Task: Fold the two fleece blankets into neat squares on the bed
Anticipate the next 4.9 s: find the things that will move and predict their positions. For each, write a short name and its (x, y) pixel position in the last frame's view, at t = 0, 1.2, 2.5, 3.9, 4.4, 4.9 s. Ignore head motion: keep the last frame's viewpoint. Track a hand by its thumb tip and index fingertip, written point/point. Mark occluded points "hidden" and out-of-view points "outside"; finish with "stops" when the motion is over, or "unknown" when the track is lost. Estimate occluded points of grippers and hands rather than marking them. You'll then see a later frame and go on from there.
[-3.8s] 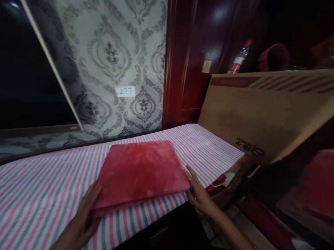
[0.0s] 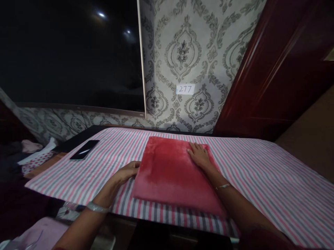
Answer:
folded red fleece blanket: (176, 172) (179, 169) (177, 170) (178, 171) (188, 173) (171, 155)
left hand: (146, 174)/(147, 169) (140, 177)/(143, 172) (154, 166)/(149, 170) (158, 142)/(155, 146) (159, 141)/(157, 143) (125, 160)/(129, 143)
right hand: (188, 150)/(190, 143) (228, 188)/(222, 186) (213, 165)/(211, 167) (202, 148)/(203, 149) (202, 147)/(203, 154) (208, 164)/(208, 153)

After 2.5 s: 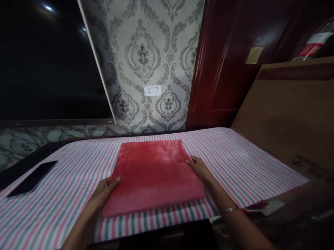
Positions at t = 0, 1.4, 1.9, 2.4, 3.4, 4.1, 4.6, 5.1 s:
folded red fleece blanket: (153, 174) (157, 174) (164, 174) (141, 162) (137, 179) (136, 177) (137, 179) (142, 178)
left hand: (126, 177)/(122, 183) (132, 149)/(130, 154) (131, 149)/(130, 151) (84, 181)/(90, 159) (81, 211)/(85, 209) (83, 211)/(84, 203) (98, 173)/(103, 173) (113, 156)/(111, 149)
right hand: (185, 161)/(184, 162) (176, 146)/(178, 147) (175, 145)/(177, 152) (177, 162)/(178, 151) (178, 187)/(180, 186) (180, 183)/(184, 189) unknown

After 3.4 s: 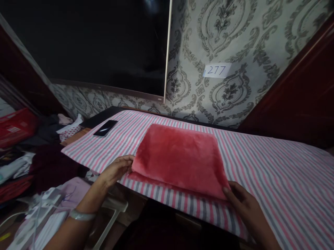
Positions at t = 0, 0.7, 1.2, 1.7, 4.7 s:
folded red fleece blanket: (179, 158) (179, 157) (177, 157) (177, 158) (218, 119)
left hand: (135, 163)/(136, 162) (136, 163)/(136, 158) (147, 139)/(149, 140) (157, 129)/(156, 122) (173, 108)/(165, 91)
right hand: (224, 187)/(222, 185) (229, 184)/(228, 191) unknown

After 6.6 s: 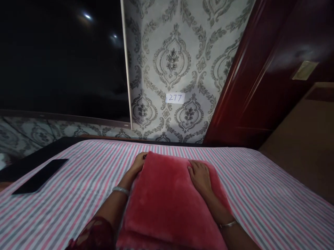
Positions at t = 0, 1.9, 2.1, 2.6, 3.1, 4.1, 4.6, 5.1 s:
folded red fleece blanket: (172, 200) (174, 199) (175, 200) (173, 200) (172, 196) (176, 195) (178, 195) (182, 195)
left hand: (153, 157)/(152, 156) (149, 155)/(150, 159) (148, 157)/(150, 158) (149, 160)/(147, 163) unknown
right hand: (190, 166)/(189, 162) (190, 167)/(189, 162) (190, 167)/(188, 162) (190, 166)/(188, 162) (190, 165)/(188, 161) (209, 162)/(210, 158) (213, 173)/(212, 169) (228, 209)/(224, 197)

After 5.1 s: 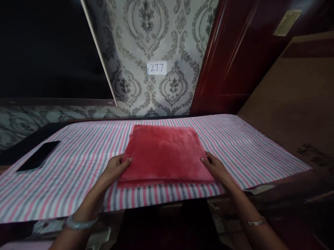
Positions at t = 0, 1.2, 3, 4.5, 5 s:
folded red fleece blanket: (165, 154) (161, 156) (178, 161) (173, 154) (174, 152)
left hand: (135, 161)/(131, 163) (133, 154)/(126, 147) (161, 126)/(158, 125) (138, 152)/(139, 145) (132, 165)/(134, 161)
right hand: (201, 158)/(199, 152) (200, 157)/(200, 149) (214, 151)/(212, 142) (199, 151)/(205, 139) (164, 169)/(156, 164)

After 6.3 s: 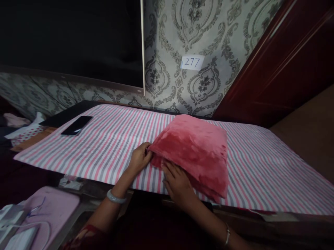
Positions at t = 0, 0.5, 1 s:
right hand: (167, 178)/(161, 165) (161, 173)/(163, 158) (169, 161)/(164, 153)

